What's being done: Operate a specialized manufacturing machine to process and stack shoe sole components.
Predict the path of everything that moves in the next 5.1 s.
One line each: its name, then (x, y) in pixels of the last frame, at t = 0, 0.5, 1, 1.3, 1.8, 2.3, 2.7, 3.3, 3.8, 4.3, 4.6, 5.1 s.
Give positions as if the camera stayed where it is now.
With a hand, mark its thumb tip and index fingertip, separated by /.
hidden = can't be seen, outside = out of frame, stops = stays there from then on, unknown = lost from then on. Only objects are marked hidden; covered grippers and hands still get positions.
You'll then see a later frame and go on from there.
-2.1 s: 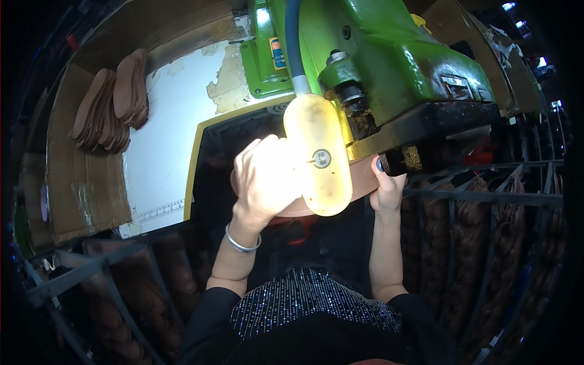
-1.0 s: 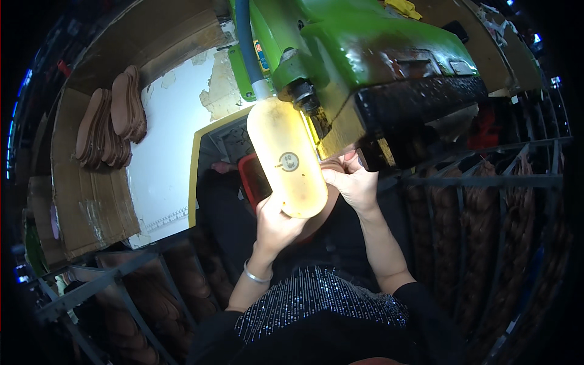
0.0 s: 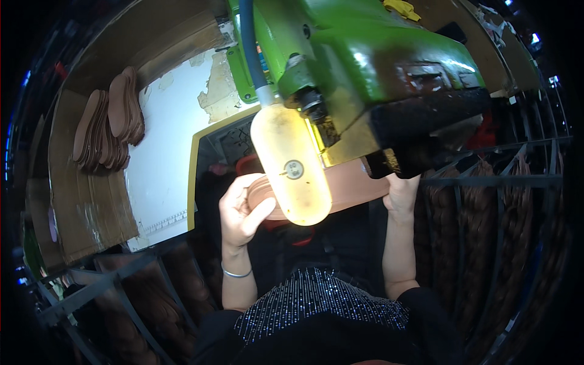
small stack of brown shoe soles: (332, 187) (302, 206) (460, 124) (446, 90) (453, 82) stops
small stack of brown shoe soles: (123, 104) (123, 104) (123, 104) (126, 101) (175, 175) (329, 214) (308, 199) (296, 215) (294, 213) (366, 188) (409, 130) (411, 104)
brown shoe sole: hidden hidden (423, 63) (423, 63) (423, 63) (423, 63) (423, 63) (409, 44) (415, 55) (422, 59) (429, 64) (429, 61)
left hand: (271, 203)/(262, 179) (279, 241)/(271, 236) (169, 127)/(156, 120) (126, 115)/(109, 120) (164, 220)/(135, 204) (306, 203)/(298, 184) (295, 198)/(289, 178) (272, 195)/(269, 186) (278, 201)/(273, 186) (368, 143)/(373, 142) (416, 83)/(419, 87) (420, 73)/(418, 80)
right hand: (380, 160)/(389, 148) (313, 171)/(330, 143) (444, 136)/(453, 125) (443, 95)/(453, 100) (363, 162)/(366, 154) (349, 228)/(346, 207) (432, 96)/(432, 93) (407, 56)/(409, 52) (410, 58)/(424, 62) (429, 86)/(439, 90) (439, 102)/(446, 105) (429, 112)/(437, 112)

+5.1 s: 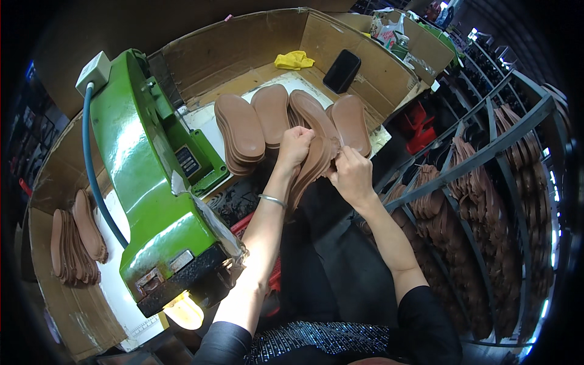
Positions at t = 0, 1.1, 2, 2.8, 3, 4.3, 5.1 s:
small stack of brown shoe soles: (312, 166) (252, 281) (278, 274) (264, 265) (257, 270) (275, 259) (269, 259)
left hand: (314, 129)/(314, 137) (218, 266)/(224, 264) (254, 276)/(242, 265) (245, 282)/(236, 267) (220, 295)/(214, 282) (230, 286)/(222, 272) (224, 290)/(214, 279)
right hand: (330, 166)/(337, 164) (273, 256)/(269, 232) (316, 291)/(310, 276) (311, 197)/(304, 177) (294, 209)/(291, 197) (315, 202)/(308, 184) (304, 211)/(296, 197)

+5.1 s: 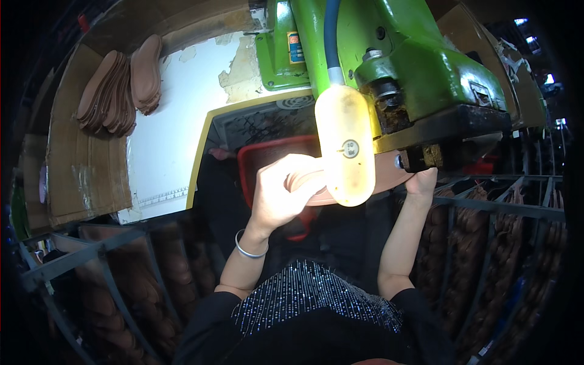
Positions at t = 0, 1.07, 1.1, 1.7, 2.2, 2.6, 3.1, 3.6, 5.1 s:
small stack of brown shoe soles: (372, 175) (340, 212) (343, 211) (368, 192) (308, 193) (329, 189) (326, 190) (301, 205) (418, 117)
left hand: (319, 184)/(313, 167) (345, 180)/(345, 167) (346, 178)/(346, 168) (324, 187)/(316, 165) (257, 198)/(250, 184) (294, 201)/(284, 190) (302, 190)/(293, 178) (260, 226)/(250, 224) (160, 91)/(136, 90)
right hand: (413, 152)/(412, 136) (349, 186)/(363, 161) (346, 202)/(360, 174) (415, 211)/(413, 199) (375, 174)/(373, 154) (397, 171)/(403, 149) (408, 156)/(409, 141) (345, 171)/(351, 152) (435, 176)/(434, 160)

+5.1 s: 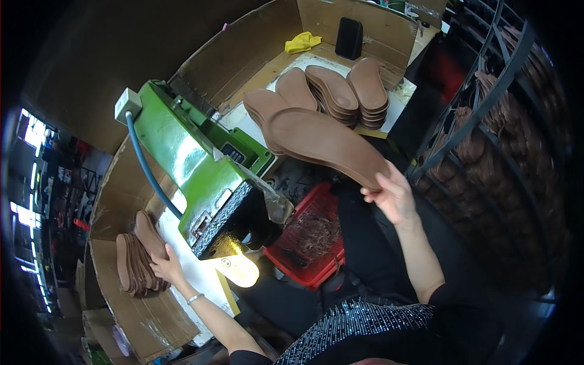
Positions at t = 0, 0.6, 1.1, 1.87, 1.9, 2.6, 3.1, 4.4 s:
small stack of brown shoe soles: (327, 144) (278, 111) hidden hidden hidden hidden hidden hidden
small stack of brown shoe soles: (151, 237) (160, 248) (287, 264) (328, 247) (330, 245) (307, 242) (283, 273) (314, 223)
left hand: (171, 247)/(154, 253) (179, 268)/(170, 268) (281, 295)/(258, 266) (314, 236)/(303, 226) (315, 237)/(302, 227) (288, 264)/(279, 251) (282, 296)/(275, 287) (294, 249)/(286, 240)
right hand: (380, 171)/(374, 156) (299, 132)/(308, 124) (340, 230)/(335, 213) (369, 266)/(361, 246) (375, 258)/(368, 238) (363, 189)/(351, 175) (339, 216)/(325, 203) (366, 167)/(357, 157)

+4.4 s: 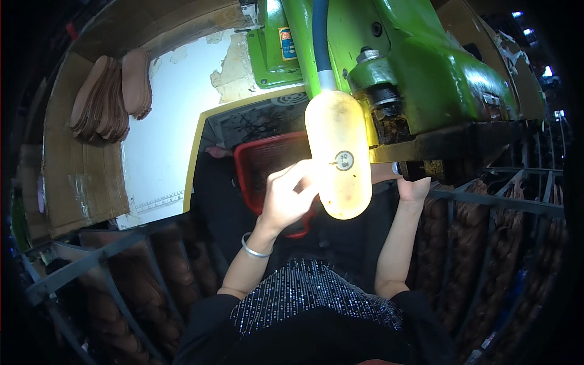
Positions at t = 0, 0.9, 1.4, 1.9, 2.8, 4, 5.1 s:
small stack of brown shoe soles: (372, 173) (323, 177) (300, 205) (319, 219) (367, 187) (328, 173) (310, 187)
left hand: (319, 181)/(317, 166) (303, 186)/(302, 169) (255, 216)/(251, 206) (322, 194)/(322, 171) (330, 188)/(325, 167) (306, 185)/(293, 178) (310, 180)/(293, 159)
right hand: (419, 158)/(416, 144) (405, 161)/(406, 143) (366, 179)/(371, 151) (340, 169)/(347, 146) (425, 171)/(425, 157) (397, 153)/(404, 138) (367, 169)/(369, 160)

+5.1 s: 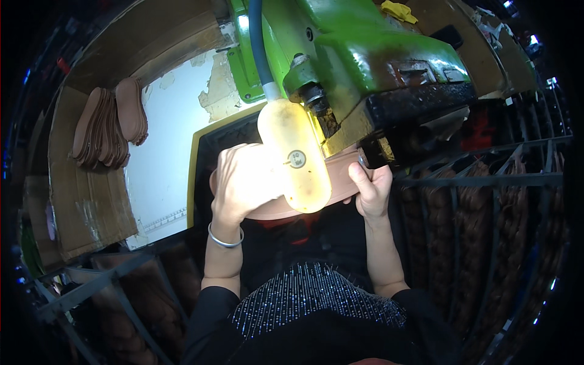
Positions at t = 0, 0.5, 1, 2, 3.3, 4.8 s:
small stack of brown shoe soles: (297, 190) (297, 210) (316, 205) (337, 196) (415, 45) hidden
small stack of brown shoe soles: (131, 110) (131, 110) (131, 110) (131, 110) (131, 110) (341, 204)
left hand: (293, 183)/(275, 165) (296, 212)/(278, 205) (312, 202)/(298, 188) (300, 188)/(291, 172) (167, 134)/(150, 134) (327, 178)/(323, 167)
right hand: (351, 165)/(354, 156) (311, 174)/(313, 158) (346, 169)/(354, 158) (376, 212)/(378, 203) (396, 53)/(399, 53) (350, 240)/(350, 221)

